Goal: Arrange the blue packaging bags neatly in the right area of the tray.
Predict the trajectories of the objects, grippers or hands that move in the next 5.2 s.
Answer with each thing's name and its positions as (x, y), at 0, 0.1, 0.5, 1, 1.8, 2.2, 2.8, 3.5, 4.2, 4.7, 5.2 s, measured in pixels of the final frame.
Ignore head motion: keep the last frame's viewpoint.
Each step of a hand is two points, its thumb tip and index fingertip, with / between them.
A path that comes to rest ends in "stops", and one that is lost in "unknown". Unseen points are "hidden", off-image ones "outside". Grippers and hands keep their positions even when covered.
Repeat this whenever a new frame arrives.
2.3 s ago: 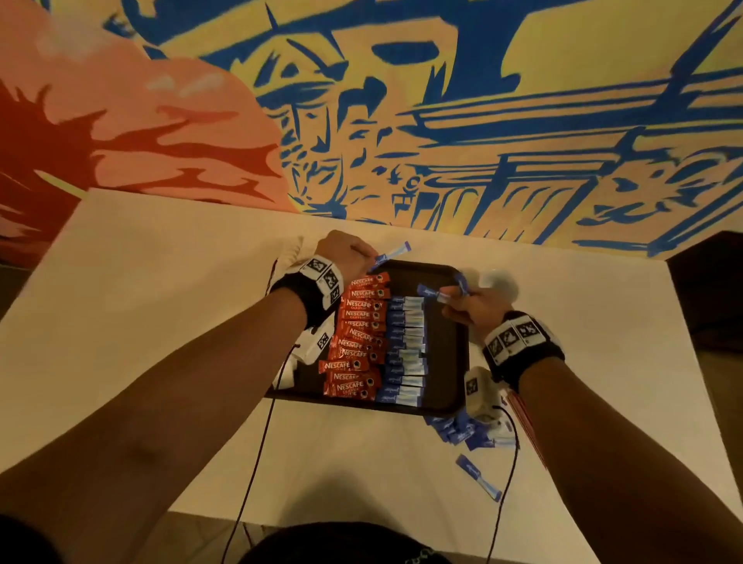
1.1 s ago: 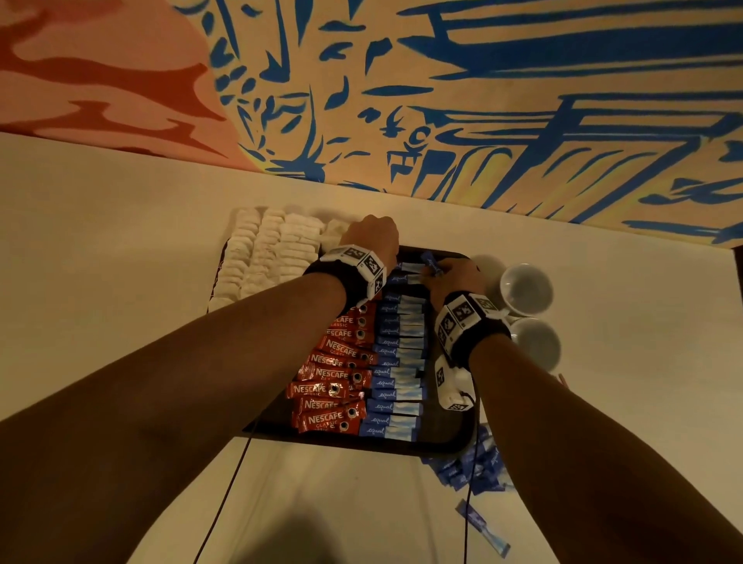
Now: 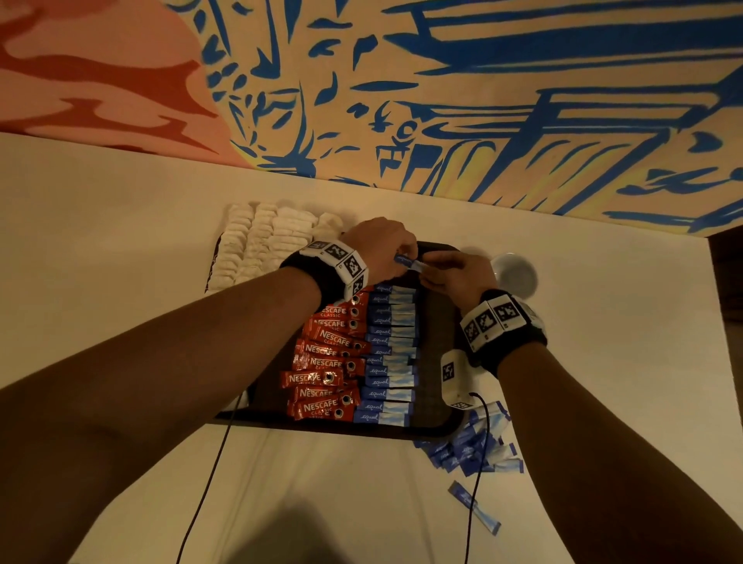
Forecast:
bunch of blue stick sachets: (471, 445) (471, 445) (471, 445) (471, 445) (503, 460) (497, 496) (460, 487) (454, 492) (445, 483) (476, 464) (493, 458)
small bunch of blue sachets: hidden hidden hidden hidden hidden hidden hidden hidden hidden (421, 484) (405, 475)
left hand: (405, 265)/(412, 255) (403, 265)/(411, 256) (391, 275)/(389, 271) (442, 379)/(442, 370) (477, 459)/(480, 432) (468, 505)/(477, 461) (407, 466)/(413, 448) (421, 488)/(419, 463) (420, 496)/(418, 476) (417, 502)/(401, 474) (408, 493)/(402, 477)
right hand: (421, 270)/(424, 261) (418, 271)/(420, 261) (447, 286)/(442, 268) (495, 439)/(498, 436) (491, 520)/(489, 510) (520, 529)/(509, 509) (507, 481)/(496, 447) (475, 483)/(474, 454) (459, 484)/(459, 455) (479, 483)/(479, 463) (476, 467)/(480, 472)

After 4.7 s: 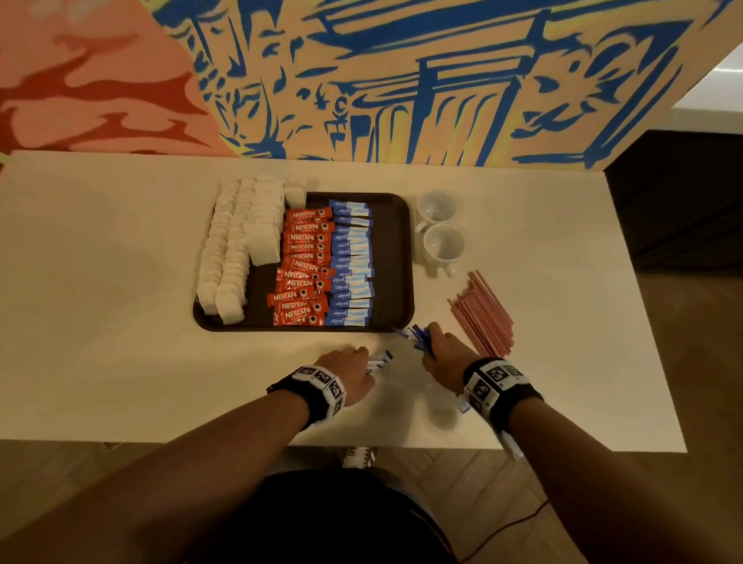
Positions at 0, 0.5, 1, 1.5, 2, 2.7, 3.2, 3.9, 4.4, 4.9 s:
bunch of blue stick sachets: (418, 338) (400, 288) (382, 279) (388, 293) (522, 348) (507, 328) (434, 322) (369, 292) (402, 279) (421, 282)
small bunch of blue sachets: (378, 362) (341, 301) (352, 286) hidden hidden hidden hidden hidden hidden hidden
blue stick sachet: hidden hidden hidden hidden (452, 400) (442, 380) hidden hidden hidden hidden
blue stick sachet: hidden hidden hidden hidden hidden hidden hidden (337, 301) (349, 281) hidden
left hand: (375, 372)/(364, 359) (342, 309)/(341, 307) (344, 306)/(357, 261) (370, 300)/(377, 260) (416, 385)/(426, 363) (429, 373)/(425, 368) (331, 305)/(334, 314) (333, 315)/(340, 296) (340, 282)/(345, 267) (349, 307)/(350, 299)
right hand: (421, 352)/(422, 341) (394, 301)/(393, 298) (363, 294)/(359, 310) (354, 290)/(351, 301) (510, 323)/(492, 348) (485, 314)/(477, 342) (419, 303)/(415, 329) (355, 271)/(351, 297) (384, 269)/(375, 292) (399, 280)/(396, 297)

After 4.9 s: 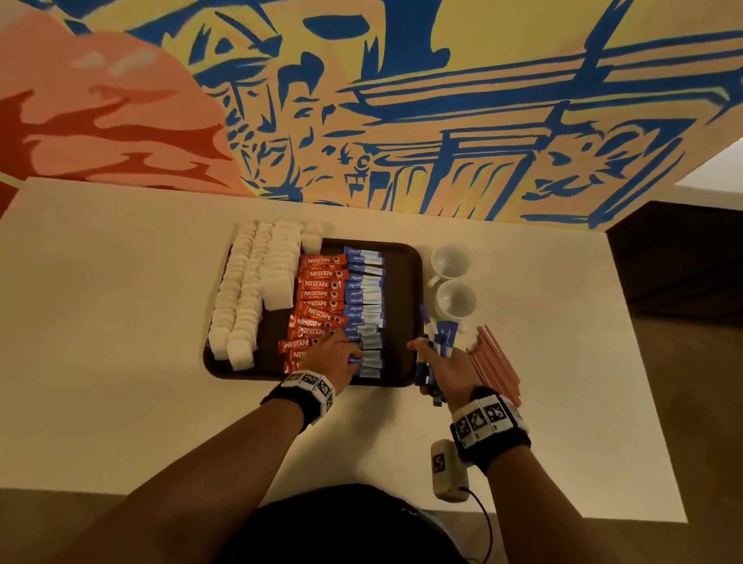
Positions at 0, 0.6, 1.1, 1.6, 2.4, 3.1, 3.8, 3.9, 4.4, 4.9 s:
bunch of blue stick sachets: (438, 345) (398, 307) (342, 326) (394, 315) (432, 280) (404, 281) (368, 332) (364, 333) (373, 302) (390, 286)
blue stick sachet: hidden hidden hidden (335, 340) (362, 288) (367, 277) hidden hidden hidden hidden
blue stick sachet: hidden hidden (331, 336) (331, 336) (331, 336) hidden hidden hidden (341, 322) (354, 304)
left hand: (361, 360)/(361, 350) (352, 289)/(364, 278) (322, 309)/(335, 306) (309, 318)/(317, 310) (334, 284)/(339, 269) (354, 297)/(355, 293) (332, 334)/(341, 320) (333, 333)/(341, 322) (335, 317)/(339, 316) (349, 301)/(350, 290)
right hand: (415, 340)/(411, 355) (359, 317)/(369, 326) (307, 338)/(321, 353) (345, 314)/(346, 326) (388, 293)/(384, 286) (366, 285)/(372, 294) (365, 340)/(371, 334) (362, 343)/(369, 337) (360, 318)/(364, 316) (358, 310)/(366, 312)

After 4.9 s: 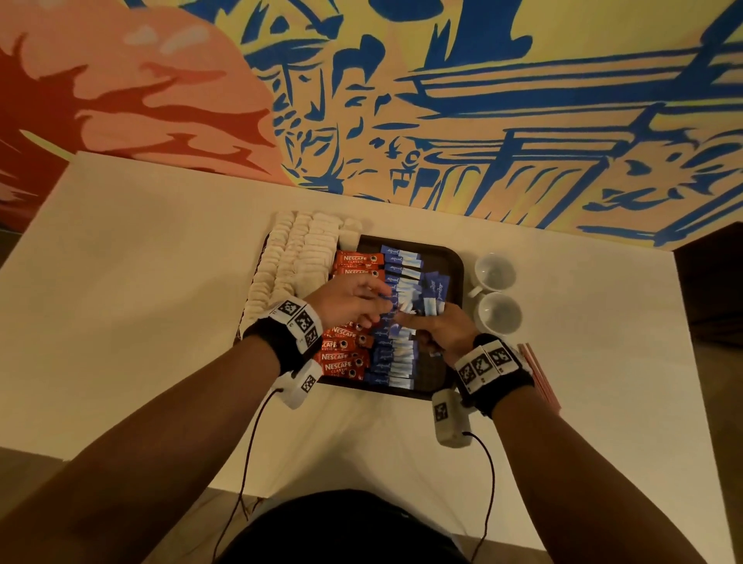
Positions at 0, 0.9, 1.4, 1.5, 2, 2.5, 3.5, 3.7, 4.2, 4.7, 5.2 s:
bunch of blue stick sachets: (432, 295) (459, 314) (453, 333) (452, 331) (404, 341) (409, 375) (449, 322) (456, 309) (438, 320) (435, 322) (439, 316)
blue stick sachet: (392, 312) (407, 322) (397, 335) (397, 334) hidden hidden hidden hidden hidden hidden hidden
blue stick sachet: hidden hidden hidden hidden hidden (360, 314) (400, 324) (405, 308) (399, 326) (400, 326) hidden
left hand: (388, 308)/(389, 296) (402, 325)/(404, 312) (391, 343)/(394, 331) (391, 339)/(394, 328) (401, 330)/(413, 309) (331, 292)/(335, 284) (390, 314)/(397, 311) (388, 294)/(392, 295) (390, 305)/(393, 310) (392, 306)/(395, 310) (376, 287)/(385, 278)
right hand: (396, 318)/(403, 319) (425, 313)/(429, 321) (432, 330)/(425, 343) (428, 332)/(422, 346) (378, 367)/(384, 377) (372, 349)/(381, 379) (415, 322)/(426, 331) (427, 316)/(430, 316) (417, 327)/(418, 327) (415, 327)/(419, 325) (425, 300)/(408, 296)

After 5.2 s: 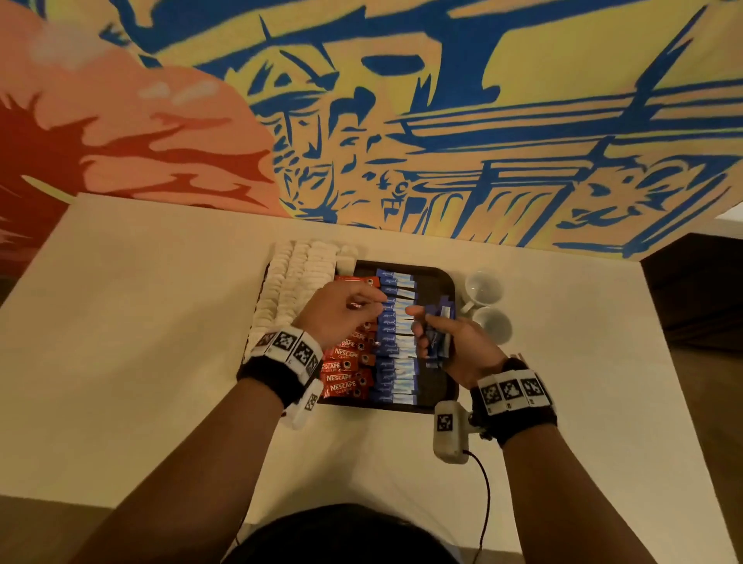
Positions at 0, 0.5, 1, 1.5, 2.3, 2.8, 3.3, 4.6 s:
bunch of blue stick sachets: (439, 329) (396, 355) (375, 353) (413, 336) (479, 363) (469, 338) (473, 312) (429, 328)
blue stick sachet: hidden hidden hidden (361, 330) (394, 351) (429, 332) (421, 315) (400, 335)
left hand: (380, 305)/(387, 297) (378, 361)/(376, 345) (362, 368)/(345, 365) (370, 359)/(356, 341) (415, 349)/(396, 345) (431, 328)/(427, 331) (408, 317)/(410, 308) (384, 316)/(390, 317)
right hand: (424, 315)/(408, 313) (389, 325)/(365, 322) (369, 329)/(345, 350) (392, 310)/(382, 338) (437, 371)/(446, 377) (435, 340)/(446, 354) (438, 305)/(434, 326) (415, 331)/(421, 329)

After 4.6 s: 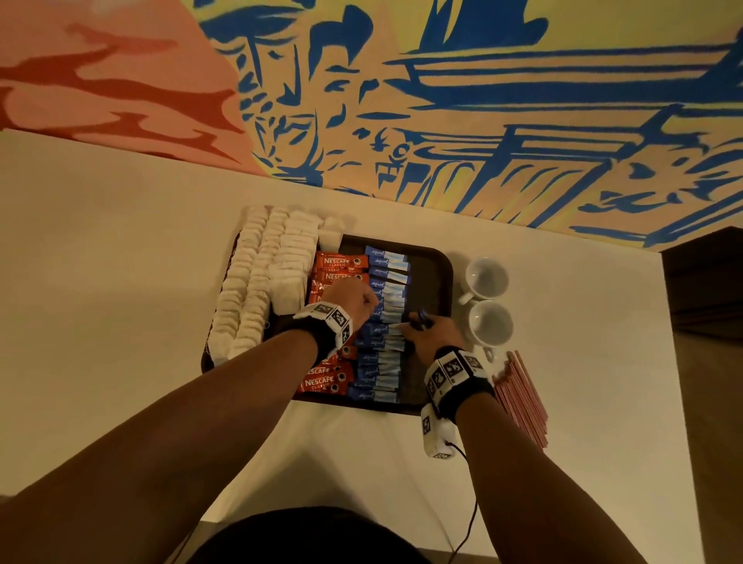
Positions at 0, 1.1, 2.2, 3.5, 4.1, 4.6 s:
bunch of blue stick sachets: (420, 320) (486, 412) (505, 364) (432, 298) (427, 301) (422, 302)
blue stick sachet: hidden (415, 398) (420, 360) (374, 280) (392, 277) hidden
left hand: (370, 304)/(376, 305) (386, 380)/(399, 375) (395, 365)/(384, 375) (354, 278)/(361, 280) (374, 283)/(376, 287) (399, 273)/(405, 266)
right hand: (404, 323)/(411, 319) (469, 394)/(433, 379) (458, 353)/(447, 366) (409, 302)/(410, 302) (415, 300)/(412, 305) (419, 306)/(411, 305)

